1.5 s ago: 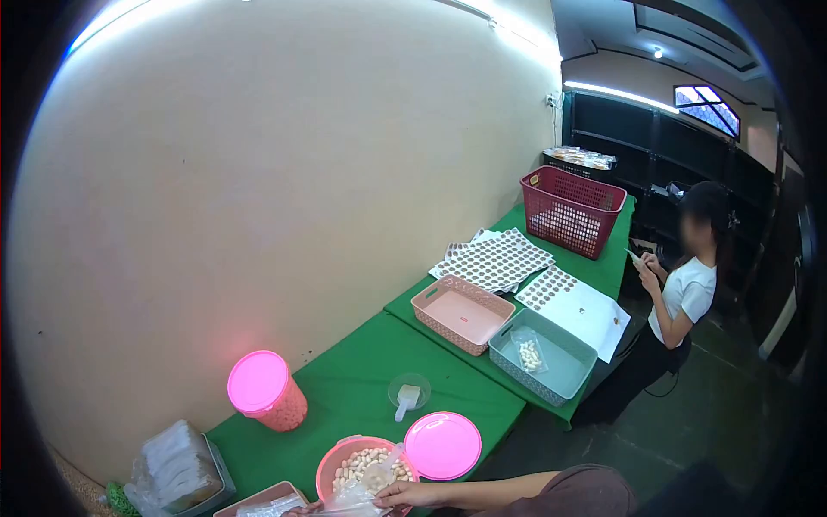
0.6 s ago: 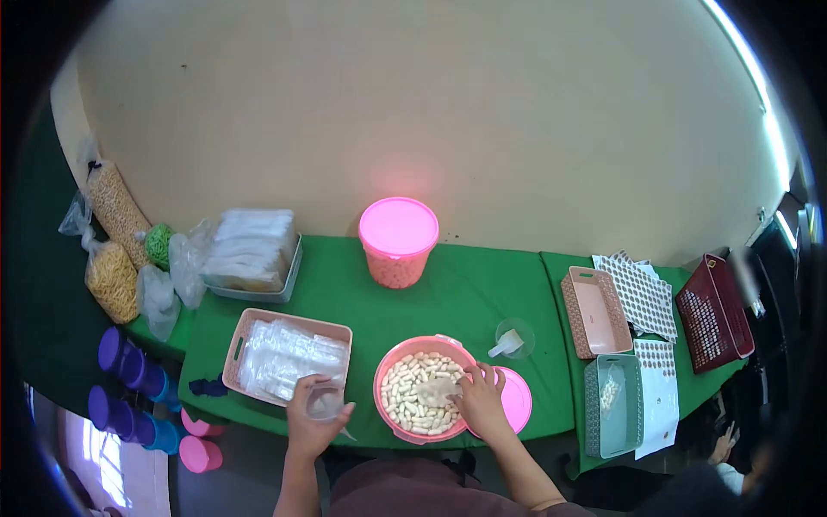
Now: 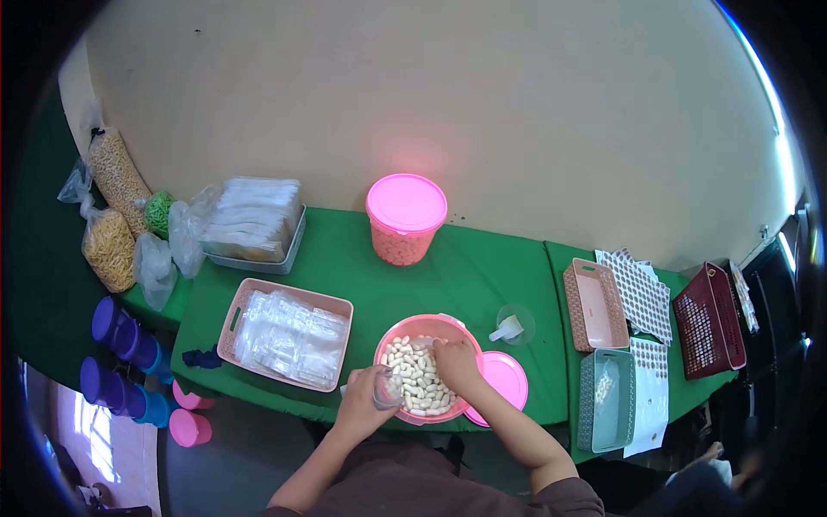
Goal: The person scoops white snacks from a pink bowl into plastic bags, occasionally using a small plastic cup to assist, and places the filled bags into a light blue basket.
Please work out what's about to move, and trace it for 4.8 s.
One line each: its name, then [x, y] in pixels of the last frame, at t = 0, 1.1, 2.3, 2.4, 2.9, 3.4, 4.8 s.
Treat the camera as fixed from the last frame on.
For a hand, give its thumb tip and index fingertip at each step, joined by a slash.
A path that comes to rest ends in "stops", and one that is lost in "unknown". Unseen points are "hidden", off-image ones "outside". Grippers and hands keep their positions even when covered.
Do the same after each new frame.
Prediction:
translucent plastic scoop: [429, 344] [455, 367] [446, 373] [441, 372] [425, 359] [465, 362] hidden
clear plastic zip bag: [380, 389] [393, 381] [376, 370] [379, 370] [375, 368] [398, 382] [427, 417]
left hand: [399, 405]/[388, 372] [411, 402]/[403, 359] [392, 376]/[375, 344] [392, 376]/[375, 345] [388, 376]/[371, 346] [414, 396]/[403, 359] [419, 383]/[418, 378]
right hand: [436, 353]/[439, 350] [472, 364]/[478, 368] [459, 364]/[455, 363] [458, 359]/[453, 358] [448, 349]/[440, 350] [509, 345]/[497, 344] [434, 387]/[431, 377]

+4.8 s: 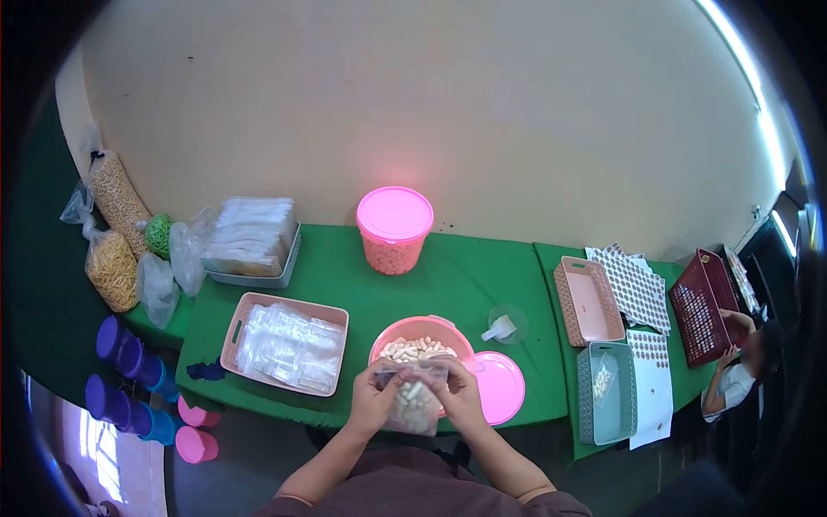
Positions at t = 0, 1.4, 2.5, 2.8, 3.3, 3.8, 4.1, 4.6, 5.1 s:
clear plastic zip bag: [413, 401] [604, 396] [604, 396] [604, 396] [604, 396] [604, 396] [604, 396] hidden hidden
clear plastic zip bag: hidden hidden [416, 402] [415, 388] [407, 382] [416, 402] [386, 387] [381, 392] [372, 408]
left hand: [409, 374]/[408, 370] [313, 363]/[298, 351] [413, 393]/[401, 356] [410, 395]/[393, 377] [422, 411]/[427, 397] [429, 419]/[440, 384] [423, 407]/[393, 375] [363, 384]/[342, 346] [377, 415]/[356, 375]
right hand: [423, 377]/[420, 368] [556, 378]/[570, 370] [438, 397]/[435, 388] [447, 396]/[448, 395] [433, 400]/[437, 393] [433, 407]/[439, 391] [452, 375]/[443, 372] [419, 406]/[404, 414] [421, 395]/[410, 396]

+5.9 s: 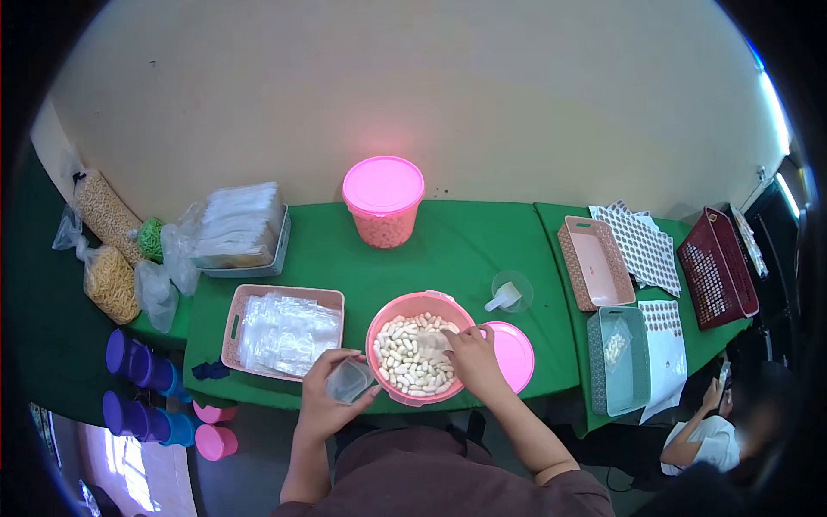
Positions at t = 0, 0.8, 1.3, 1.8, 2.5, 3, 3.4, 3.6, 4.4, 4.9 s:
translucent plastic scoop: [442, 344] [416, 345] [421, 338] [419, 338] [442, 329] [449, 361] [452, 360] [435, 368] [448, 340] [458, 350]
clear plastic zip bag: [348, 381] [352, 372] [357, 368] [352, 367] [374, 359] [403, 365] [386, 366] [379, 361] [377, 359] [382, 367]
left hand: [377, 391]/[353, 355] [374, 380]/[357, 352] [379, 377]/[362, 349] [376, 375]/[358, 347] [393, 371]/[373, 338] [424, 382]/[417, 338] [404, 375]/[392, 344] [396, 366]/[381, 336] [397, 368]/[385, 333] [406, 373]/[375, 341]
right hand: [452, 351]/[450, 331] [418, 355]/[411, 343] [441, 315]/[427, 317] [424, 331]/[423, 330] [491, 315]/[474, 315] [458, 371]/[467, 347] [473, 341]/[469, 337] [449, 356]/[447, 355] [494, 330]/[481, 330] [478, 366]/[485, 350]

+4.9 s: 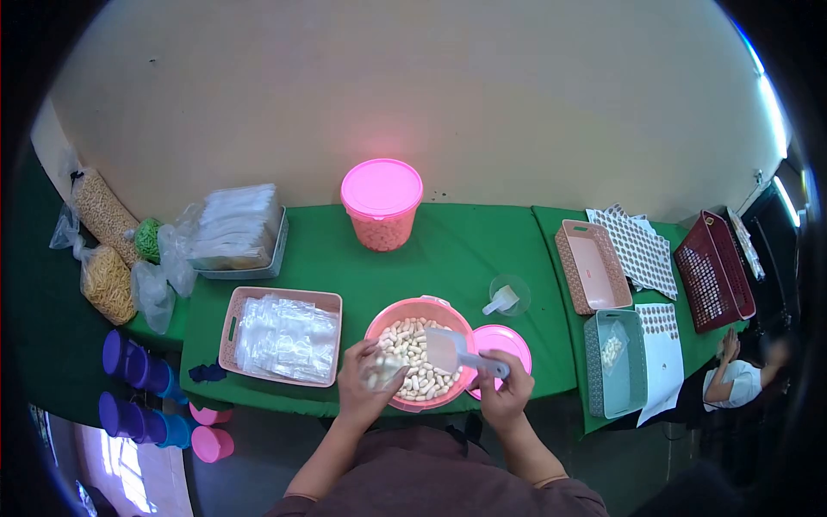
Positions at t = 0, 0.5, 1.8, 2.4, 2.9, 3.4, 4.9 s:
translucent plastic scoop: [457, 354] [449, 361] [443, 358] [425, 349] [414, 372] [431, 354] [417, 361]
clear plastic zip bag: [381, 371] [365, 384] [382, 367] [339, 368] [348, 361] [360, 368] [376, 373]
left hand: [406, 377]/[374, 344] [350, 375]/[324, 325] [408, 380]/[376, 342] [358, 376]/[335, 349] [370, 371]/[351, 346] [374, 376]/[356, 351] [404, 390]/[384, 361]
right hand: [478, 370]/[485, 354] [467, 353]/[476, 336] [442, 362]/[440, 353] [440, 352]/[443, 346] [422, 370]/[427, 367] [450, 352]/[455, 349] [435, 358]/[434, 349]

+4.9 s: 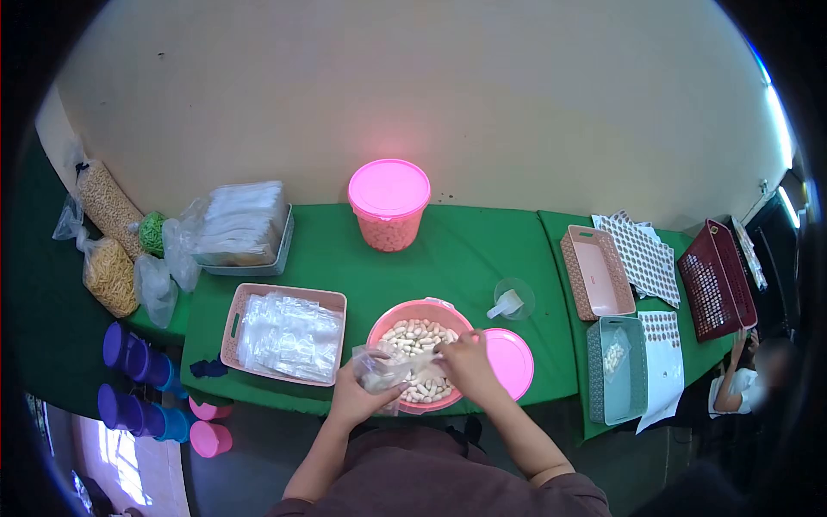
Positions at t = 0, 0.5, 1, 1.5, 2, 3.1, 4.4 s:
translucent plastic scoop: [421, 363] [419, 382] [427, 362] [428, 366] [449, 346] [439, 356] [439, 356]
clear plastic zip bag: [380, 374] [354, 363] [357, 368] [410, 386] [385, 371] [406, 402] [405, 398]
left hand: [407, 392]/[388, 362] [383, 377]/[359, 350] [381, 383]/[359, 344] [418, 406]/[400, 367] [410, 390]/[386, 357] [401, 388]/[401, 384] [395, 399]/[415, 387]
right hand: [439, 361]/[438, 351] [427, 380]/[430, 371] [444, 359]/[448, 353] [455, 375]/[457, 362] [474, 354]/[477, 345] [414, 388]/[417, 385] [425, 386]/[415, 387]

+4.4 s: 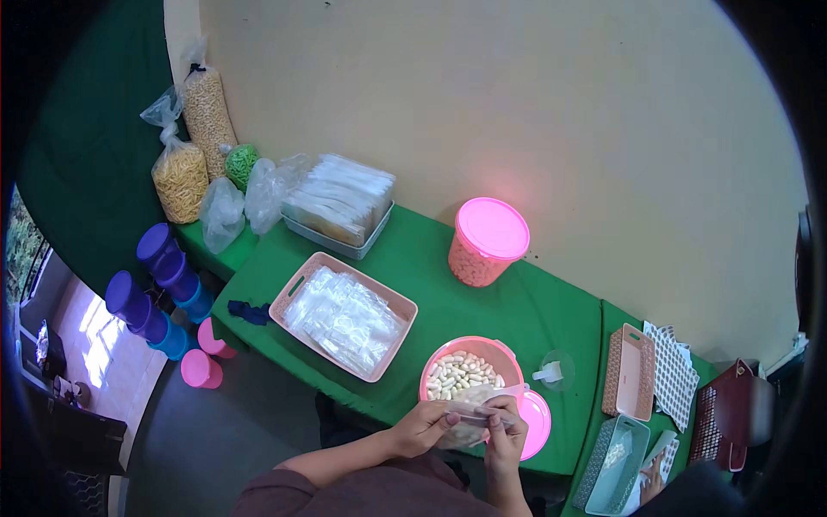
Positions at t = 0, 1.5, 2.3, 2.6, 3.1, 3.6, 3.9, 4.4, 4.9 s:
clear plastic zip bag: [467, 420] [517, 365] [612, 479] stops
clear plastic zip bag: hidden hidden hidden hidden [363, 326] [450, 325] [500, 375] [457, 391] [447, 402]
left hand: [458, 418]/[475, 414] [424, 357]/[425, 339] [378, 361]/[367, 331] [378, 363]/[376, 331] [369, 353]/[380, 340] [421, 353]/[410, 330] [463, 401]/[457, 360] [454, 381]/[449, 361] [453, 381]/[459, 357]
right hand: [490, 416]/[477, 413] [534, 410]/[527, 406] [594, 442]/[603, 440] [592, 424]/[600, 419] [583, 420]/[592, 414] [566, 396]/[567, 385] [493, 417]/[490, 407] [481, 416]/[472, 416] [473, 418]/[462, 422]

